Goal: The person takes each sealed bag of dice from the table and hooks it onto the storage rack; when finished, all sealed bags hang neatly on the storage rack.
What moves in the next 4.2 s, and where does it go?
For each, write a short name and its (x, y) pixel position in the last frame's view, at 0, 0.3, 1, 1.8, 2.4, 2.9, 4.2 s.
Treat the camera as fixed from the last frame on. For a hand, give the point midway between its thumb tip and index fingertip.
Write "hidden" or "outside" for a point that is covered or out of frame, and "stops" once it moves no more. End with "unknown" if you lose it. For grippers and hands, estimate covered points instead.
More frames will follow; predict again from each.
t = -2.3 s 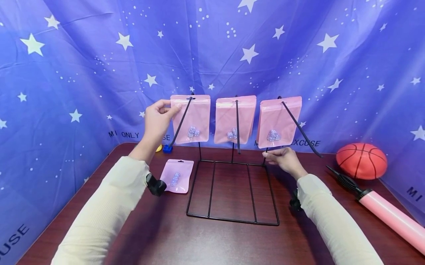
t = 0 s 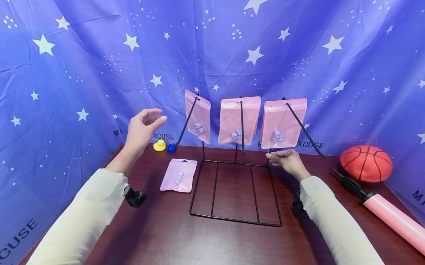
pink sealed bag of dice: (179, 175) (179, 175) (179, 175) (179, 175) (178, 175) (176, 174) (166, 168)
left hand: (166, 114) (164, 129) (170, 155) (176, 165) (177, 169) (172, 163) (160, 159)

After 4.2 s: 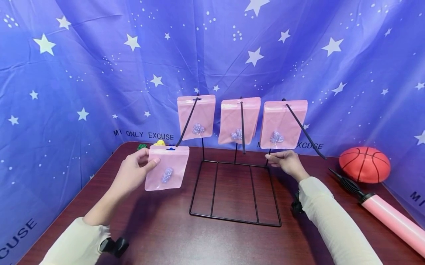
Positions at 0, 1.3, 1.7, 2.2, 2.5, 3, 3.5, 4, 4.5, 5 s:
pink sealed bag of dice: (167, 168) (175, 171) (176, 166) (185, 155) (187, 148) (191, 135) (193, 126) (195, 121) (197, 119) (198, 119)
left hand: (160, 159) (163, 158) (165, 156) (172, 148) (176, 140) (182, 126) (184, 117) (186, 112) stops

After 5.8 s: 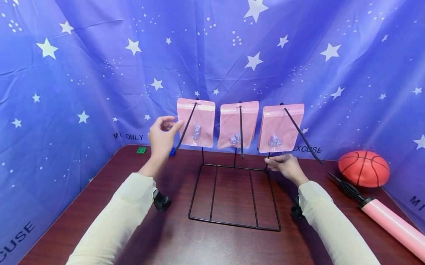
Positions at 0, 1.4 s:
left hand: (181, 119) (177, 148)
right hand: (270, 161) (300, 164)

